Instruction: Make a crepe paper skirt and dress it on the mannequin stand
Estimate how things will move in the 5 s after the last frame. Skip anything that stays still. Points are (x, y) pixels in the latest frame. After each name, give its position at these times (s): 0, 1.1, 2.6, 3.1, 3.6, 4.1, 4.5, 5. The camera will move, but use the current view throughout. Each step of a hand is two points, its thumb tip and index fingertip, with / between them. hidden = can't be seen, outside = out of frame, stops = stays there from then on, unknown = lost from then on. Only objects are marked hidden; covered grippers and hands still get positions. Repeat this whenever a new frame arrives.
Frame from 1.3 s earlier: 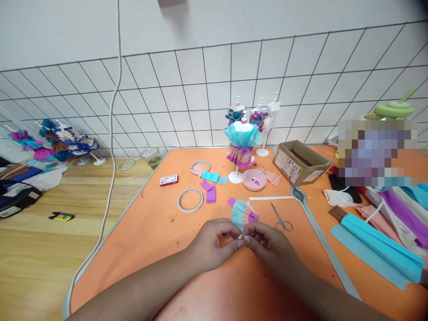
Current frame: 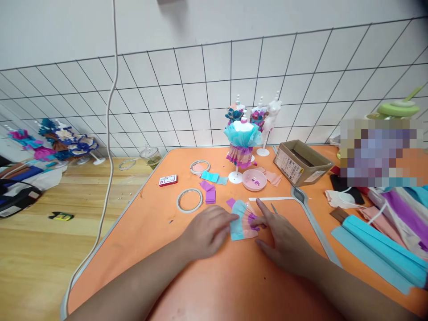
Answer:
left hand: (225, 230)/(238, 217) (248, 258)/(253, 235) (249, 256)/(254, 236) (249, 256)/(254, 237) (249, 257)/(255, 235) (242, 256)/(254, 238) (244, 258)/(252, 241) (243, 258)/(249, 239)
right hand: (262, 238)/(259, 202) (264, 241)/(249, 217) (266, 235)/(256, 237) (265, 237)/(259, 231) (262, 230)/(265, 236) (263, 230)/(265, 236) (263, 228)/(265, 232) (269, 237)/(252, 233)

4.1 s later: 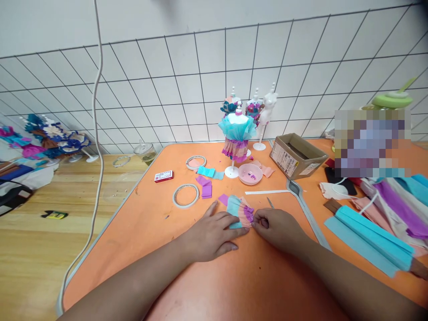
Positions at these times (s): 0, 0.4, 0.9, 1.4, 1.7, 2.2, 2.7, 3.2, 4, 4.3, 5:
pink, blue and purple crepe paper skirt piece: (239, 212) (238, 212) (238, 212) (239, 217) (241, 219) (244, 223) (246, 221) (245, 230) (244, 232) (244, 233) (245, 242)
left hand: (237, 248)/(249, 230) (238, 250)/(246, 233) (238, 250)/(244, 232) (228, 229)/(237, 219) (245, 250)/(243, 230) (231, 223)/(235, 221) (239, 237)/(244, 229) (232, 232)/(238, 235) (236, 225)/(234, 217) (238, 229)/(242, 224) (241, 229)/(243, 231)
right hand: (258, 223)/(260, 228) (257, 221)/(260, 224) (263, 229)/(247, 226) (258, 225)/(251, 221) (256, 228)/(251, 229) (255, 224)/(250, 219) (260, 225)/(254, 226) (253, 237)/(249, 225) (246, 229)/(249, 233) (245, 230)/(247, 234) (250, 231)/(246, 233)

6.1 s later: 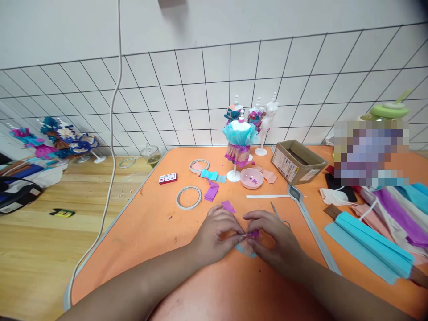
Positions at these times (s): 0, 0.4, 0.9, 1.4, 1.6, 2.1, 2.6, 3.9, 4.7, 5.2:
pink, blue and purple crepe paper skirt piece: (247, 244) (246, 246) (255, 244) (273, 233) (277, 221) (282, 227) (246, 233) (239, 216) (246, 214) (229, 211)
mannequin stand with turquoise ruffled dress: (238, 144) (238, 144) (238, 144) (238, 144) (238, 144) (229, 155) (226, 191) (229, 194) (235, 194) (226, 190)
left hand: (244, 239)/(243, 238) (245, 238)/(244, 238) (249, 253)/(248, 235) (239, 173)/(221, 156) (246, 152)/(214, 134) (238, 148)/(236, 143) (223, 186)/(236, 174) (228, 191)/(246, 179) (233, 185)/(247, 181) (227, 200)/(238, 178)
right hand: (251, 241)/(249, 232) (248, 236)/(247, 235) (255, 228)/(257, 230) (277, 216)/(279, 219) (281, 218)/(284, 221) (288, 218)/(289, 219) (241, 200)/(243, 204) (243, 197)/(257, 191) (241, 193)/(254, 184) (246, 188)/(255, 179)

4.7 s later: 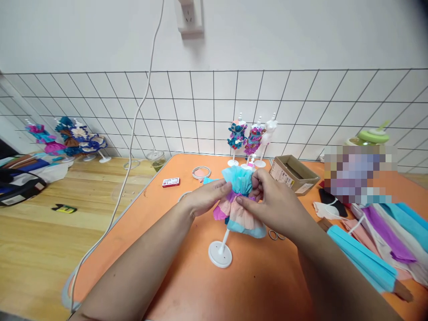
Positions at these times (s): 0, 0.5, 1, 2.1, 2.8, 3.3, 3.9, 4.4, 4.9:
pink, blue and purple crepe paper skirt piece: (245, 217) (231, 213) (232, 206) (240, 213) (225, 215) (219, 201) (225, 196) (239, 196) (234, 169)
mannequin stand with turquoise ruffled dress: (237, 199) (229, 195) (227, 194) (230, 195) (220, 197) (212, 184) (218, 179) (231, 183) (214, 166)
left hand: (236, 190)/(248, 188) (230, 203)/(240, 185) (229, 202)/(237, 184) (231, 201)/(243, 184) (211, 201)/(231, 188) (204, 190)/(223, 171) (211, 183)/(223, 176) (235, 184)/(238, 178) (222, 170)/(216, 157)
right hand: (242, 198)/(254, 191) (247, 193)/(255, 187) (243, 198)/(245, 200) (242, 190)/(247, 197) (227, 205)/(249, 200) (231, 202)/(233, 192) (241, 187)/(240, 193) (246, 185)/(250, 185) (245, 180)/(240, 177)

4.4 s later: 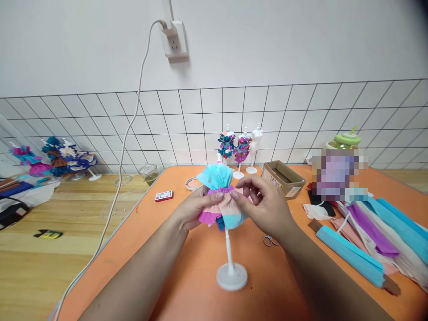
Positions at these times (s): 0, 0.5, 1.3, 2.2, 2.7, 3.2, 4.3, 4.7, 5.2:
pink, blue and purple crepe paper skirt piece: (228, 207) (222, 181) (214, 243) (212, 265) (211, 263) (213, 260) (222, 246) (222, 241) (223, 241)
mannequin stand with turquoise ruffled dress: (220, 194) (203, 178) (212, 227) (218, 251) (218, 250) (222, 251) (227, 233) (228, 227) (228, 226)
left hand: (223, 195)/(227, 189) (211, 182)/(205, 170) (204, 228)/(218, 226) (213, 237)/(222, 244) (214, 239)/(217, 246) (217, 235)/(219, 250) (216, 250)/(213, 242) (208, 238)/(217, 231) (213, 235)/(220, 234)
right hand: (233, 196)/(237, 195) (231, 191)/(228, 187) (244, 216)/(239, 217) (222, 246)/(218, 244) (220, 245)/(219, 245) (224, 240)/(216, 231) (232, 237)/(230, 233) (236, 235)/(229, 235) (237, 234)/(230, 232)

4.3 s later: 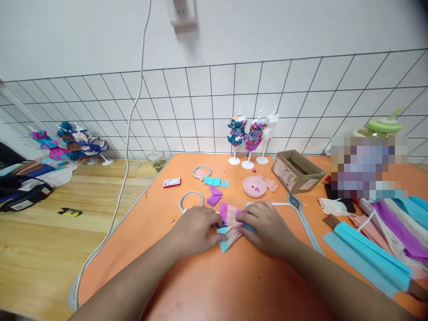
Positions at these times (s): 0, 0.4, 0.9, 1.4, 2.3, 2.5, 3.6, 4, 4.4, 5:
pink, blue and purple crepe paper skirt piece: (231, 235) (231, 230) (231, 230) (233, 231) (232, 225) (233, 220) (234, 209) (234, 205) (226, 208) (213, 168)
mannequin stand with turquoise ruffled dress: (236, 222) (237, 216) (237, 215) (238, 216) (240, 215) (242, 220) (239, 212) (238, 211) (237, 213) (224, 162)
left hand: (225, 238)/(221, 230) (217, 226)/(225, 220) (221, 223)/(228, 222) (225, 224)/(229, 224) (235, 237)/(239, 211) (230, 227)/(237, 213) (236, 212)/(238, 216) (238, 207)/(242, 196) (198, 227)/(202, 218) (224, 195)/(230, 201)
right hand: (242, 227)/(239, 223) (245, 225)/(238, 225) (247, 224)/(239, 222) (247, 223)/(242, 227) (245, 223)/(241, 220) (246, 224)/(240, 218) (245, 212)/(242, 208) (253, 207)/(248, 199) (260, 200)/(256, 195) (273, 193)/(270, 189)

